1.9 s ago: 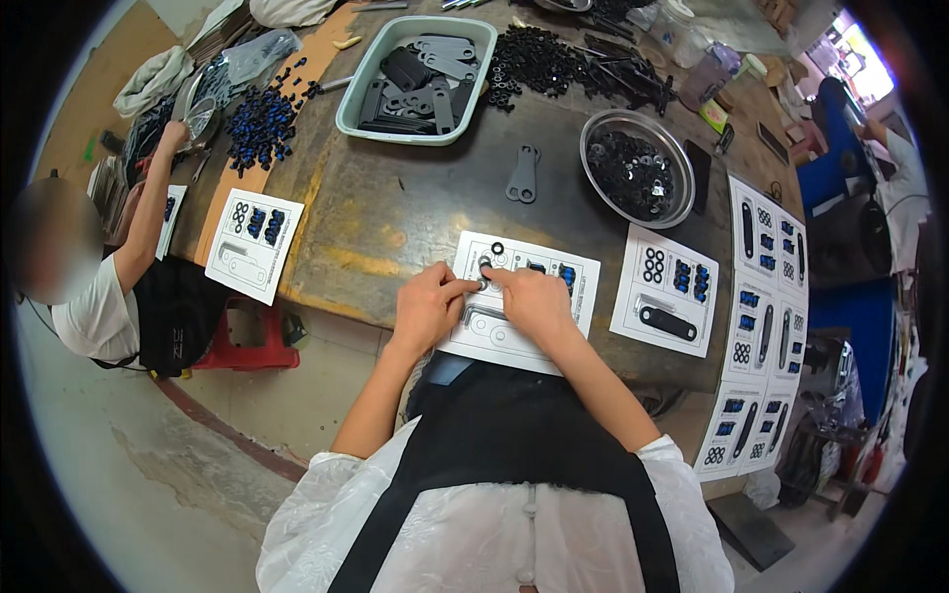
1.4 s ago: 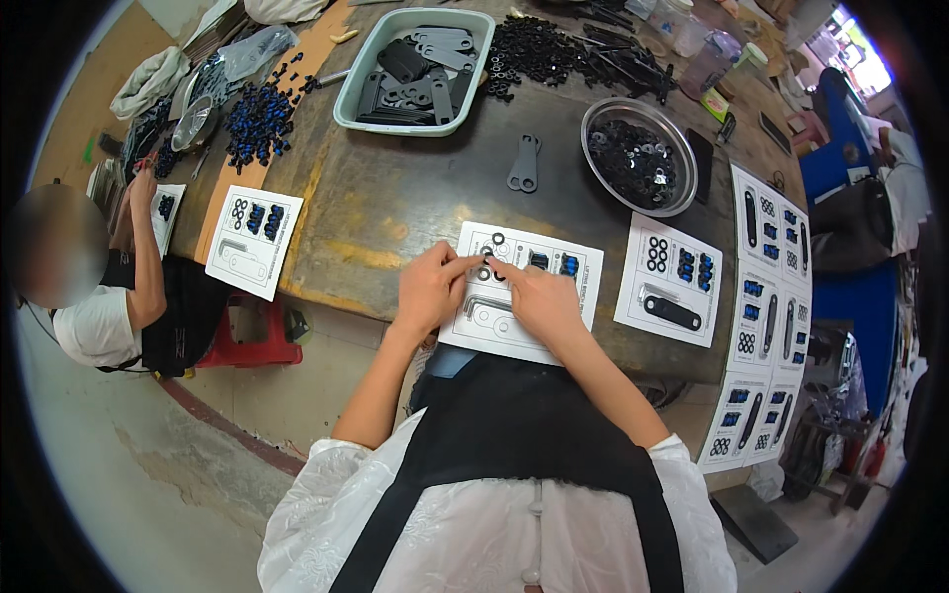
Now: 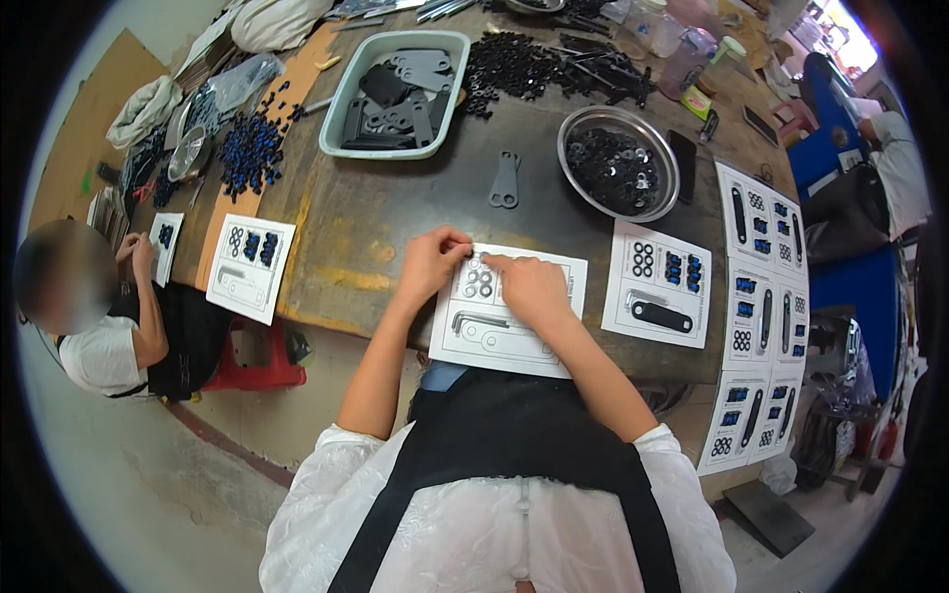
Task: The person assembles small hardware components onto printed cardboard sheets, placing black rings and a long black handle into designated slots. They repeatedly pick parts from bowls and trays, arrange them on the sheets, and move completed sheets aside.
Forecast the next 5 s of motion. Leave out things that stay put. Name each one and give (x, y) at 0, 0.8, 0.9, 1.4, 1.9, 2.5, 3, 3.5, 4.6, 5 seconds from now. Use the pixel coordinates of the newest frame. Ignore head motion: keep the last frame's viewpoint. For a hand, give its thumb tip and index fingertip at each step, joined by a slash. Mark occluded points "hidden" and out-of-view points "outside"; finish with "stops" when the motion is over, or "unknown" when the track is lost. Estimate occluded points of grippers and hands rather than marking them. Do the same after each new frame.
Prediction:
long flat black handle: (500, 181) (500, 181) (500, 181) (500, 181) (500, 181) (489, 169) (412, 253) (427, 296) (513, 341) (502, 339)
long flat black handle: (510, 179) (510, 179) (510, 179) (510, 179) (510, 179) (510, 179) (482, 172) (513, 346) hidden hidden
left hand: (466, 248)/(464, 244) (460, 288)/(460, 281) (462, 298)/(464, 290) (463, 288)/(469, 277) (479, 251)/(481, 242) (492, 180)/(472, 175) (401, 234)/(410, 242) (414, 306)/(430, 283) (476, 347)/(475, 340) (467, 345)/(466, 338)
right hand: (506, 274)/(491, 260) (510, 305)/(489, 290) (509, 306)/(487, 292) (508, 293)/(488, 279) (604, 176)/(595, 157) (530, 198)/(529, 183) (478, 190)/(497, 179) (521, 353)/(521, 340) (533, 357)/(537, 336) (522, 353)/(525, 332)

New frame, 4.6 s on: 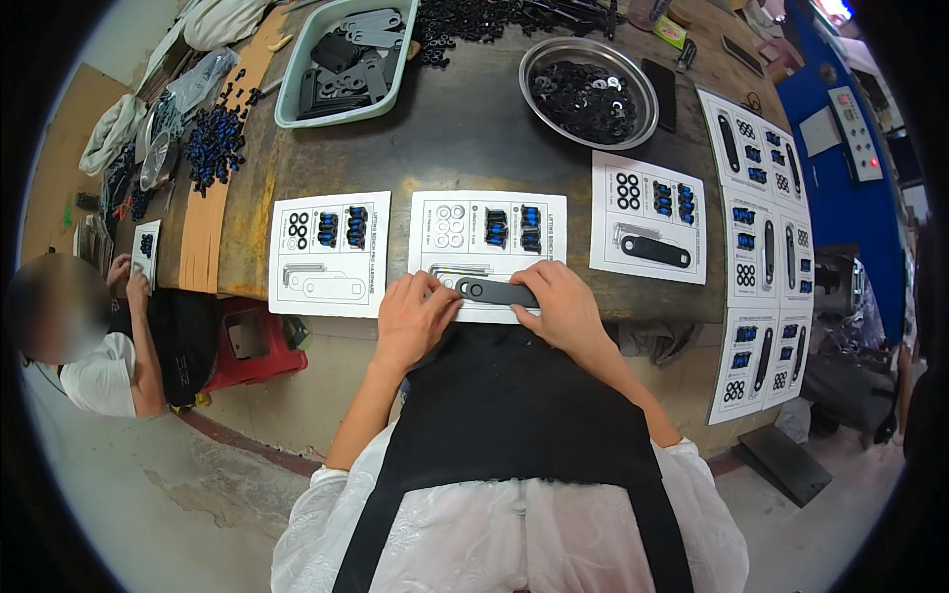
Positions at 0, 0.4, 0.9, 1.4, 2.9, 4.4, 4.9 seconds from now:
white printed cardboard parts sheet: (488, 256) (488, 256) (488, 256) (488, 256) (483, 254) (644, 220) (649, 220)
long flat black handle: (497, 292) (484, 291) (485, 288) (493, 285) (505, 260) (645, 185) (648, 187)
bunch of small black rings: (449, 225) (449, 225) (449, 225) (449, 225) (432, 268) (685, 247) (686, 249)
left hand: (456, 302)/(454, 294) (447, 301)/(445, 293) (434, 293)/(430, 285) (415, 303)/(403, 287) (465, 159)/(475, 155) (577, 251)/(575, 245) (576, 258)/(578, 244)
right hand: (520, 307)/(520, 283) (507, 304)/(506, 280) (512, 302)/(513, 280) (466, 346)/(455, 358) (479, 339)/(465, 340) (684, 173)/(693, 191) (704, 179)/(702, 197)

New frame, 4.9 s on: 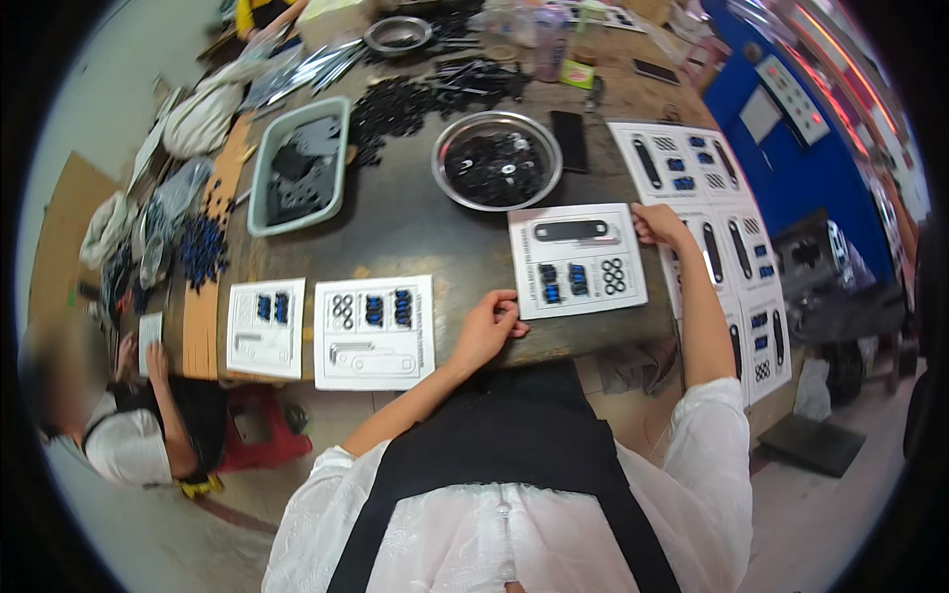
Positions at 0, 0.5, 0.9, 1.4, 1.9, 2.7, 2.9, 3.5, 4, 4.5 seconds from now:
white printed cardboard parts sheet: (374, 331) (380, 335) (396, 330) (410, 322) stops
bunch of small black rings: hidden hidden hidden hidden (504, 170) (375, 308) stops
left hand: (514, 311)/(516, 297) (312, 332)/(309, 325) (334, 341)/(331, 334) (346, 335)/(343, 330) (316, 352)/(313, 343) (357, 346)/(365, 329) (367, 344)/(375, 325) (332, 231)/(333, 223) (335, 183)/(320, 181) (329, 186)/(314, 181)
right hand: (631, 204)/(634, 221) (465, 321)/(456, 314) (469, 322)/(462, 304) (496, 208)/(494, 194) (502, 175)/(503, 171) (380, 300)/(377, 298) (420, 280)/(416, 277) (496, 326)/(490, 323) (484, 340)/(477, 332) (475, 350)/(466, 340)

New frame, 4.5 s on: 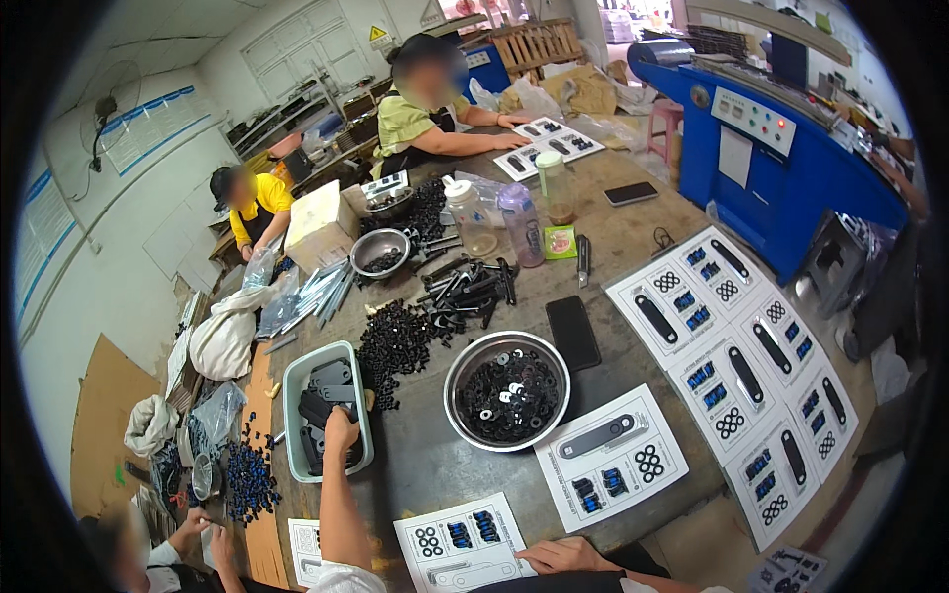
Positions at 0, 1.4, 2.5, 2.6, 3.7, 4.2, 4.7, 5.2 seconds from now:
long flat black handle: hidden (443, 544) (472, 580) (475, 579) hidden hidden hidden hidden
long flat black handle: hidden (362, 553) hidden hidden (477, 570) (474, 568) (471, 568) (483, 565)
left hand: (361, 420)/(345, 416) (356, 543)/(362, 535) (431, 583)/(434, 579) (440, 585)/(440, 581) (451, 582)/(447, 577) (447, 583)/(446, 577) (451, 581)/(446, 576) (409, 569)/(398, 559)
right hand: (531, 560)/(520, 555) (448, 553)/(443, 543) (510, 566)/(484, 565) (511, 568)/(486, 566) (497, 574)/(485, 561) (494, 573)/(483, 560) (494, 575)/(483, 560) (542, 555)/(536, 529)

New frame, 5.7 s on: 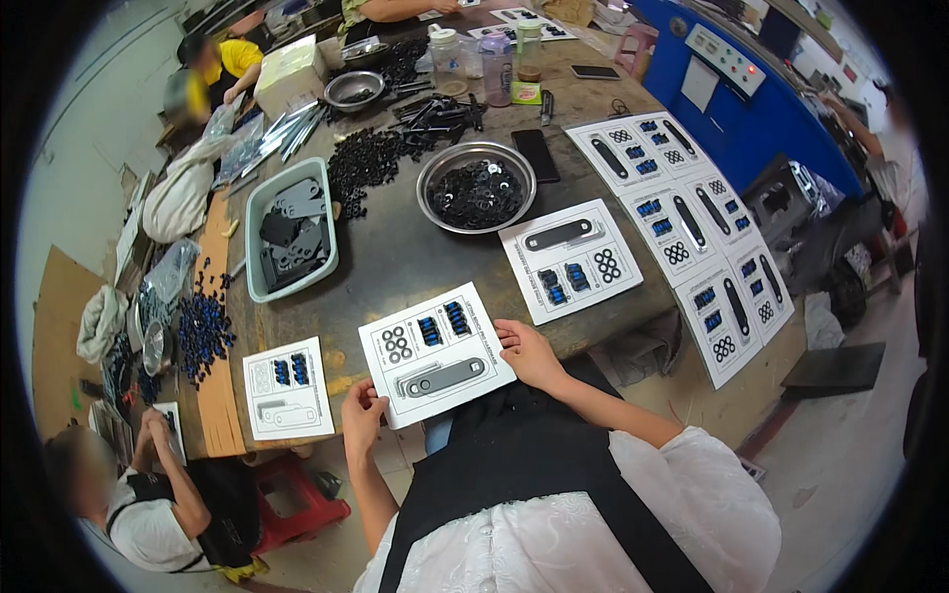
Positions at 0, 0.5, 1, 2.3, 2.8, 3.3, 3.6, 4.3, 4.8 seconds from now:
white printed cardboard parts sheet: (437, 354) (484, 328) (570, 268) (572, 256) stops
long flat black handle: (445, 377) (498, 347) (584, 284) (586, 274) stops
bunch of small black rings: (396, 344) (440, 312) (535, 254) (537, 242) stops
left hand: (382, 400)/(373, 382) (423, 375)/(413, 353) (515, 308)/(505, 292) (436, 221)/(445, 243) (386, 226)/(395, 242) (518, 272)/(542, 251) (520, 268)/(542, 252) (369, 316)/(370, 294) (233, 420)/(235, 422)
right hand: (502, 351)/(494, 325) (557, 325)/(543, 294) (634, 270)/(617, 242) (625, 261)/(620, 239) (621, 259)/(616, 240) (628, 259)/(621, 241) (634, 260)/(623, 245) (652, 256)/(643, 242) (376, 422)/(354, 413)

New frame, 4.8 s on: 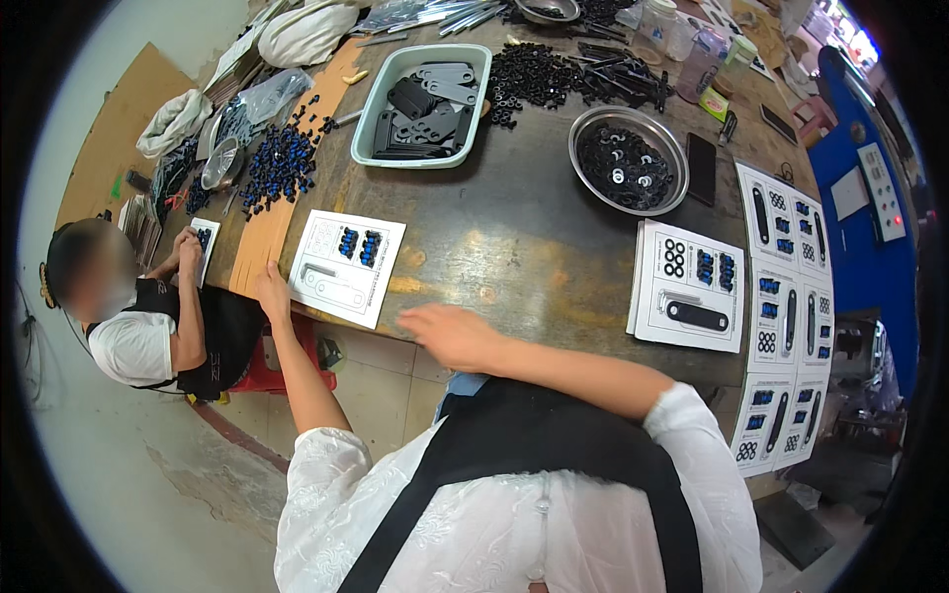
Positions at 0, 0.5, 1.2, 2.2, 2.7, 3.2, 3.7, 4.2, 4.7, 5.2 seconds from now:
white printed cardboard parts sheet: (344, 267) (370, 273) (531, 297) stops
bunch of small black rings: hidden hidden hidden (624, 166) (541, 206) (496, 260) (501, 262) (504, 266) stops
left hand: (273, 263)/(274, 264) (310, 269)/(308, 274) (462, 300)/(449, 300) (426, 284)/(420, 287) (425, 282)/(421, 288) (433, 286)/(430, 285) (481, 286)/(486, 279) (489, 289)/(494, 283) (484, 272)/(490, 263) (492, 274)/(498, 265)
right hand: (425, 339)/(408, 318) (431, 349)/(417, 337) (594, 358)/(583, 350) (623, 172)/(626, 161) (547, 217)/(546, 205) (511, 250)/(512, 240) (512, 271)/(508, 268) (528, 295)/(515, 283) (518, 267)/(510, 262) (527, 271)/(521, 266)

